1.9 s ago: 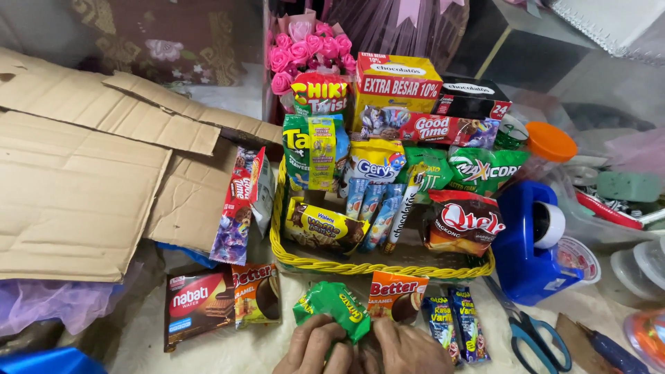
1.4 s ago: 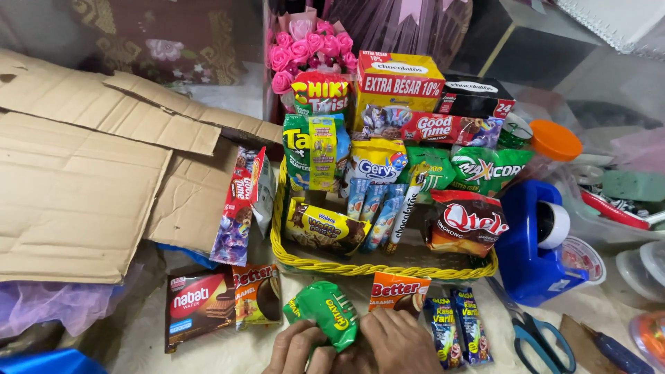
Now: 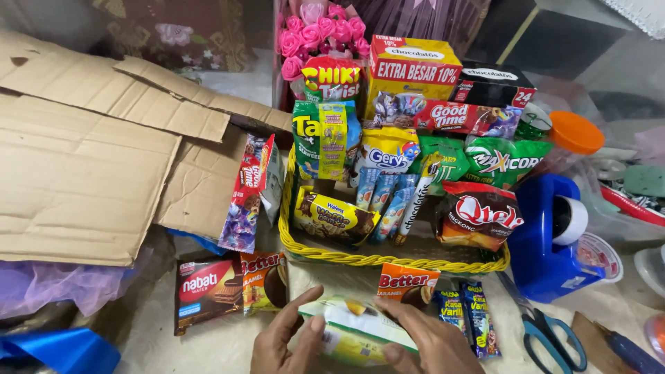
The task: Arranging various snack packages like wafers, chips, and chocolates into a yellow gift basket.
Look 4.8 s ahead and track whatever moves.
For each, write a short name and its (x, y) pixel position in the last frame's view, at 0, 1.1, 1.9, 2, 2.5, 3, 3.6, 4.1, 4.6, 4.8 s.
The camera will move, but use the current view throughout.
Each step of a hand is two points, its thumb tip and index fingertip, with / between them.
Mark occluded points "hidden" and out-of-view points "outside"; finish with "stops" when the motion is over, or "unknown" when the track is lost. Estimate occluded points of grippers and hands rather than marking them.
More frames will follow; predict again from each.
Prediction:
green Chitato Lite chip bag: (356, 331) (343, 336) (352, 305) (345, 304) (341, 298) (334, 299) (335, 300) (335, 300) (339, 300) (343, 302)
strip of clear tape: hidden hidden hidden hidden hidden hidden (585, 268) (588, 270) (583, 275) (570, 286)
left hand: (320, 321)/(318, 293) (304, 353)/(303, 314) (365, 338)/(365, 293) (354, 342)/(353, 291) (330, 315)/(342, 302) (325, 313)/(336, 304) (331, 323)/(339, 304) (331, 301)/(317, 283) (335, 319)/(341, 298) (346, 332)/(349, 296)
right hand: (391, 342)/(381, 303) (386, 310)/(392, 319) (360, 257)/(362, 250) (406, 265)/(398, 249) (601, 253)/(591, 266) (588, 253)/(584, 260) (598, 282)/(587, 287) (581, 283)/(577, 290) (575, 287)/(573, 294) (567, 303)/(564, 306)

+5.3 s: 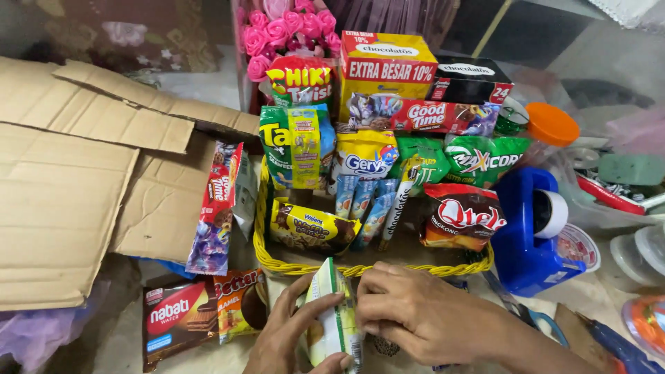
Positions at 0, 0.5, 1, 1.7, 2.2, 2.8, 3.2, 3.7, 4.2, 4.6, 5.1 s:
green Chitato Lite chip bag: (332, 317) (328, 316) (325, 310) (323, 309) (331, 318) (326, 316) (330, 308) (332, 305) (328, 302) (321, 309) (327, 312)
left hand: (346, 361)/(340, 302) (349, 357)/(342, 296) (323, 324)/(343, 297) (322, 320)/(334, 286) (351, 358)/(336, 289) (350, 355)/(334, 285) (334, 335)/(334, 289) (340, 339)/(336, 288) (335, 333)/(331, 286) (338, 335)/(327, 285) (336, 341)/(326, 280)
right hand: (375, 327)/(374, 330) (351, 332)/(354, 321) (339, 310)/(341, 306) (333, 316)/(340, 288) (360, 310)/(363, 306) (345, 329)/(345, 322) (348, 322)/(351, 318) (344, 327)/(355, 322) (337, 322)/(347, 305) (334, 316)/(330, 286) (342, 350)/(336, 315)

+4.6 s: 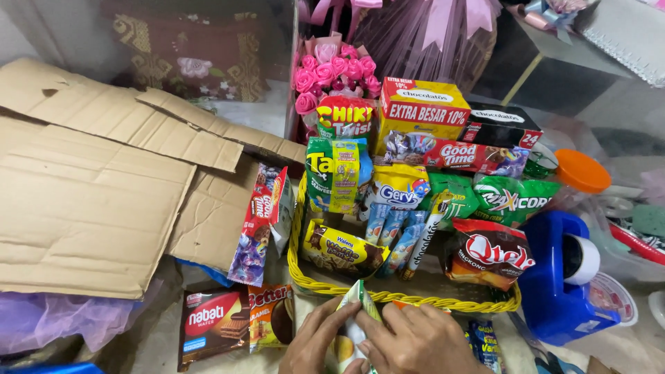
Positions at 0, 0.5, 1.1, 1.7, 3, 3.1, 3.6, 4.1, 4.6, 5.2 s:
green Chitato Lite chip bag: (352, 330) (358, 334) (368, 350) (372, 354) (356, 364) (355, 363) (354, 359) stops
left hand: (367, 359)/(358, 308) (365, 364)/(358, 303) (363, 366)/(361, 316) outside/(359, 307) outside/(352, 329) outside/(351, 330) outside/(351, 326) outside/(347, 324) outside outside
right hand: (364, 338)/(363, 308) (373, 373)/(366, 338) (401, 342)/(388, 306) outside outside outside outside outside/(385, 370) outside outside

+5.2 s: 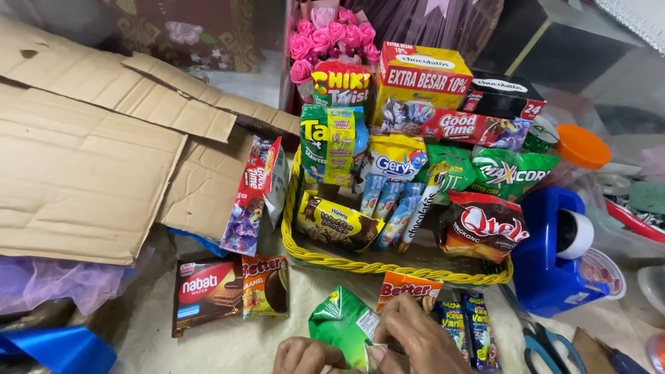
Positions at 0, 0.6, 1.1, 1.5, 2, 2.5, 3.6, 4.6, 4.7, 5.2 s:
green Chitato Lite chip bag: (344, 327) (347, 326) (350, 330) (350, 333) (317, 344) (350, 336) (358, 347) (366, 348) (367, 346) (376, 348)
left hand: (349, 363)/(341, 370) (358, 355)/(358, 349) (344, 339)/(353, 305) (348, 334)/(329, 300) (295, 341)/(280, 347) (340, 367)/(326, 363) (349, 350)/(359, 334) (352, 355)/(355, 350) (354, 356)/(352, 349) (370, 352)/(359, 339)
right hand: (373, 347)/(382, 348) (372, 351)/(379, 332) (375, 342)/(379, 323) (380, 338)/(377, 321) (340, 332)/(354, 307) (350, 302)/(352, 299) (382, 355)/(369, 333) (387, 358)/(371, 336) (394, 352)/(371, 337) (397, 338)/(379, 329)

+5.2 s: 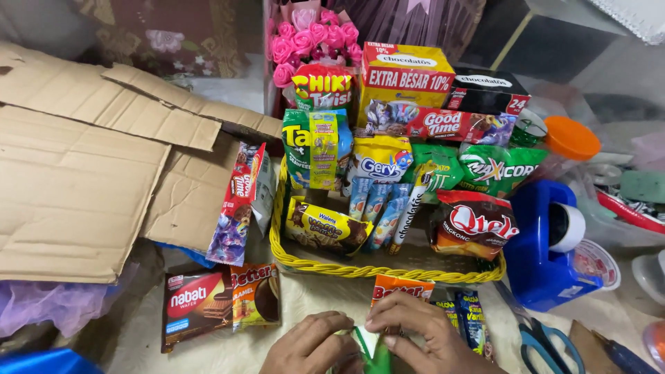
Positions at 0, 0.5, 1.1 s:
green Chitato Lite chip bag: (369, 352) (373, 354) (352, 350)
left hand: (363, 356)/(351, 344) (361, 365)/(352, 351) (338, 362)/(337, 336)
right hand: (390, 341)/(371, 333) (380, 337)/(367, 337) (618, 269)/(613, 260)

